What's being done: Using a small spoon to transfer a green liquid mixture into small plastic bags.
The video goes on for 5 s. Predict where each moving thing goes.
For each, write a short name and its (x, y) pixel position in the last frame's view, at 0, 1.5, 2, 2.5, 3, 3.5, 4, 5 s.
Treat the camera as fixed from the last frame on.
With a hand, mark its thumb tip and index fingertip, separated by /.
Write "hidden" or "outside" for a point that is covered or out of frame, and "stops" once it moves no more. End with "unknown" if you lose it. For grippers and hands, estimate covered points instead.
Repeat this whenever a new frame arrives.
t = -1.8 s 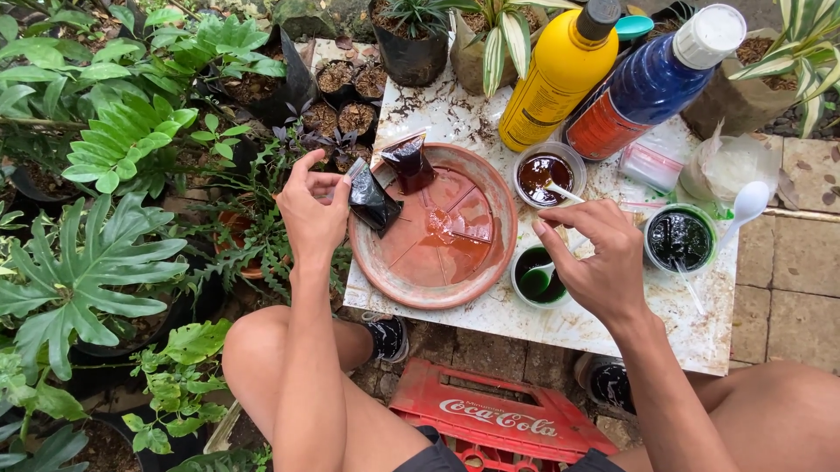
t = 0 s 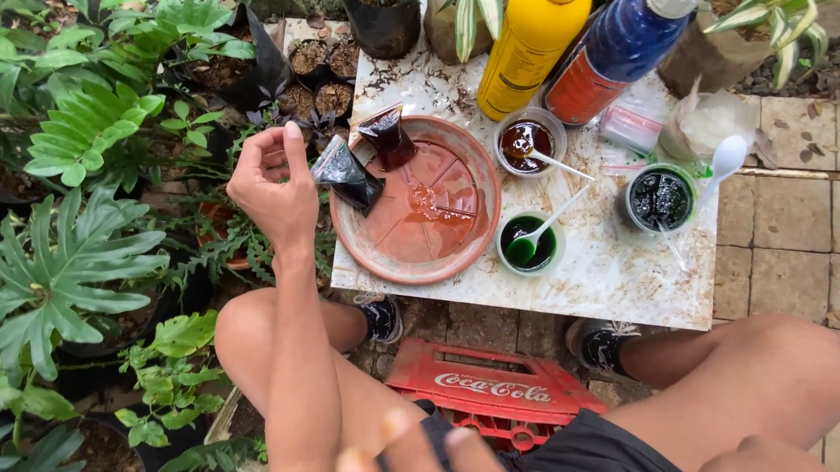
small plastic cup of green liquid with white spoon: (528, 244) (552, 221) (560, 203) (570, 194) stops
left hand: (285, 126)/(291, 131) (454, 192)/(453, 168) (452, 195)/(452, 173) (458, 196)/(461, 173) (459, 198)/(461, 176) (461, 198)/(464, 177) (455, 197)/(456, 170) (454, 194)/(452, 169)
right hand: (351, 470)/(326, 445) (524, 244)/(591, 202) (534, 231)/(602, 193) (544, 218)/(612, 183) (549, 215)/(614, 176) (579, 259)/(608, 238) (624, 223)/(693, 189) (624, 218)/(704, 188)

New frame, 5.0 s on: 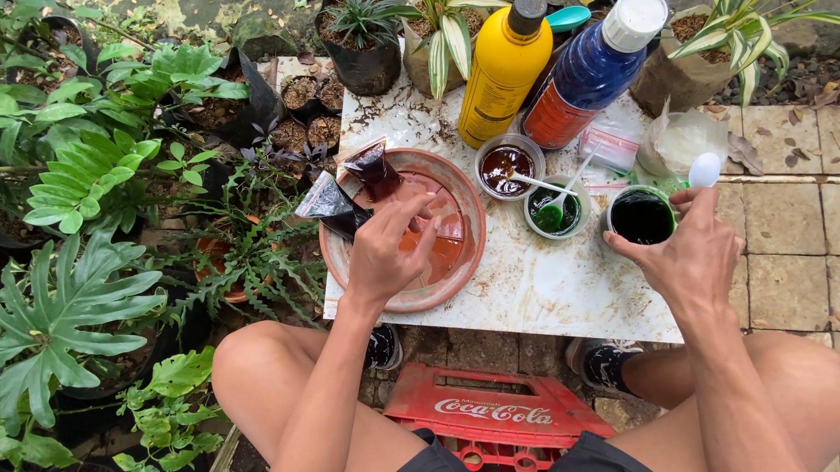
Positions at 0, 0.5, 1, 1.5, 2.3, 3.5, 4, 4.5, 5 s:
plastic cup of dark green liquid with clear spoon: (639, 219) (614, 262) (548, 288) (525, 277) stops
right hand: (608, 235)/(683, 202) (581, 284)/(652, 241) (517, 317)/(566, 269) (499, 304)/(539, 262) (486, 309)/(533, 243) (642, 197)/(652, 180) (636, 180)/(639, 158) (616, 172)/(609, 146) (609, 165)/(604, 148)

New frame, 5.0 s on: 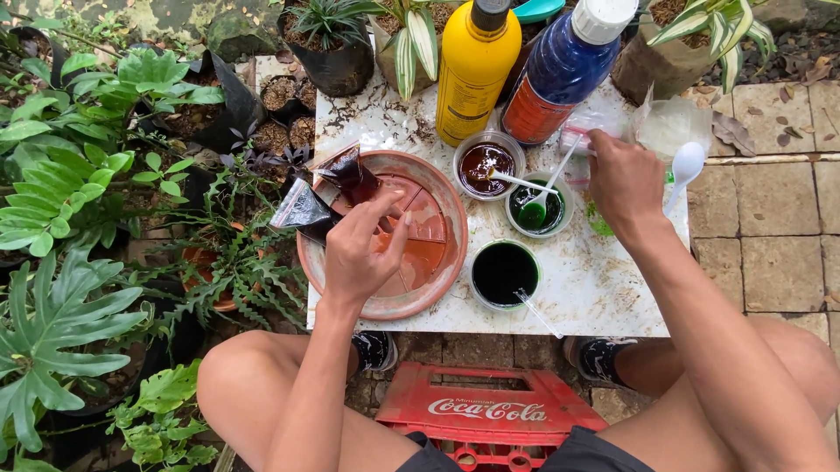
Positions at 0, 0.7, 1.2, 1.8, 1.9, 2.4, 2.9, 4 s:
right hand: (594, 156)/(588, 139) (592, 155)/(593, 137) (594, 162)/(591, 127) (595, 160)/(595, 126) (595, 161)/(595, 130) (602, 154)/(599, 136) (622, 120)/(626, 120) (612, 117)/(622, 118)

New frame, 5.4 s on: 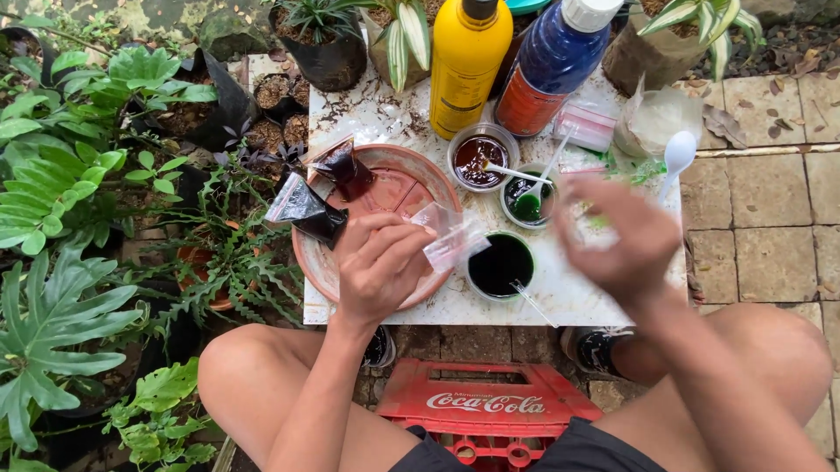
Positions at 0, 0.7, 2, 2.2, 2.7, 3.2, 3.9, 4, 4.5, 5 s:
small clear zip bag with red seal: (449, 237) (428, 223) (419, 219) stops
left hand: (424, 231)/(434, 237) (403, 220)/(407, 217) (395, 217)/(400, 211) stops
right hand: (547, 200)/(561, 190) (566, 121)/(573, 111) (560, 138)/(558, 105) (564, 141)/(566, 101) (570, 127)/(587, 119) (580, 110)/(593, 112) (588, 105)/(585, 108) (603, 107)/(591, 103) (611, 108)/(598, 103) (663, 62)/(664, 48)

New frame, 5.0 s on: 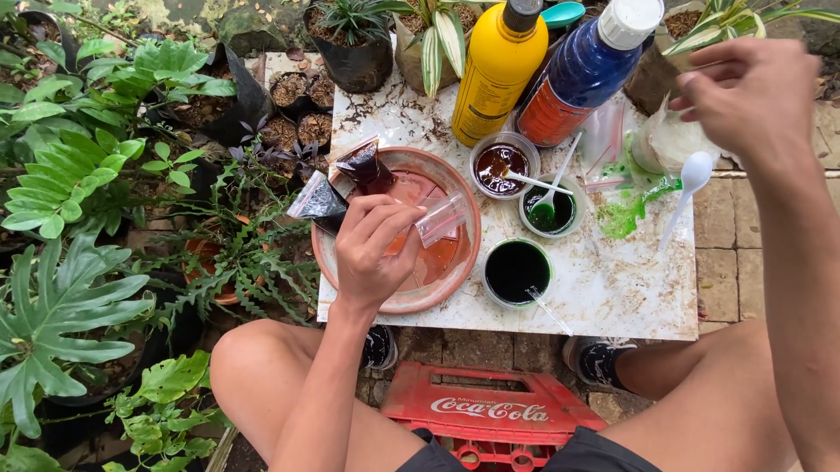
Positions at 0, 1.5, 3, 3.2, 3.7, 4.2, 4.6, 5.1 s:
small clear zip bag with red seal: (440, 220) (440, 220) (439, 219) (438, 218) (438, 219) (439, 219) (440, 220) (466, 232)
green-stained clear zip bag: (608, 184) (590, 186) (599, 177) (594, 171) (594, 164) (581, 171) (574, 179) (574, 179)
left hand: (417, 218)/(421, 211) (420, 214)/(425, 213) (415, 218)/(419, 211) (414, 217)/(418, 210) (413, 217)/(419, 211) (417, 214)/(421, 212) (418, 218)/(421, 210) (441, 230)/(448, 217)
right hand: (685, 82)/(686, 68) (584, 191)/(599, 185) (618, 188)/(610, 171) (616, 173)/(628, 183) (608, 163)/(624, 166) (582, 168)/(580, 164) (638, 161)/(634, 150) (619, 212)/(626, 213)

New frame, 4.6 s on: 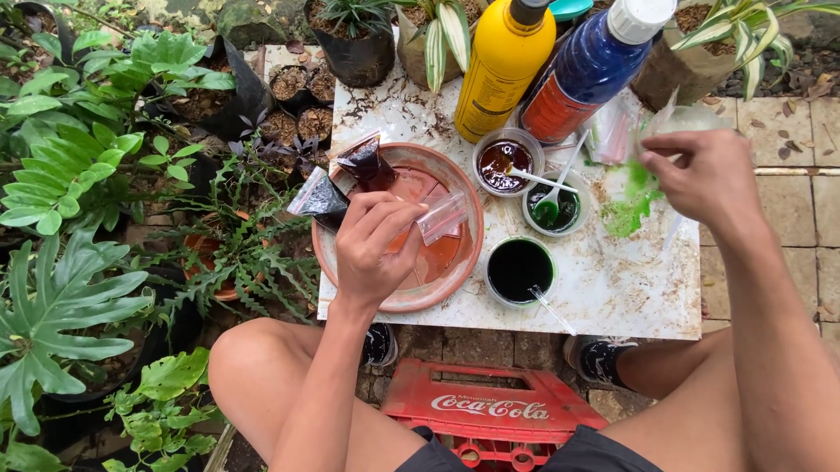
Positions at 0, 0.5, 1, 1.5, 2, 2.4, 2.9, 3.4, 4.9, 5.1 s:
small clear zip bag with red seal: (442, 218) (469, 230) (455, 214) (477, 244) (488, 250) (487, 246) (490, 248) (482, 217) (466, 233) (469, 232)
left hand: (421, 216)/(423, 208) (443, 228)/(451, 215) (441, 216)/(444, 213) (477, 243)/(485, 233) (492, 246)/(491, 236) (475, 234)/(477, 229) (483, 242)/(486, 237) (475, 237)/(442, 234) (466, 236)/(462, 224) (465, 238)/(461, 226)
right hand: (644, 159)/(640, 147) (625, 210)/(631, 211) (553, 222)/(556, 202) (502, 237)/(501, 213) (503, 241)/(509, 222) (520, 230)/(515, 210) (502, 244)/(509, 223) (483, 247)/(493, 242) (476, 268)/(467, 215) (502, 256)/(483, 205)

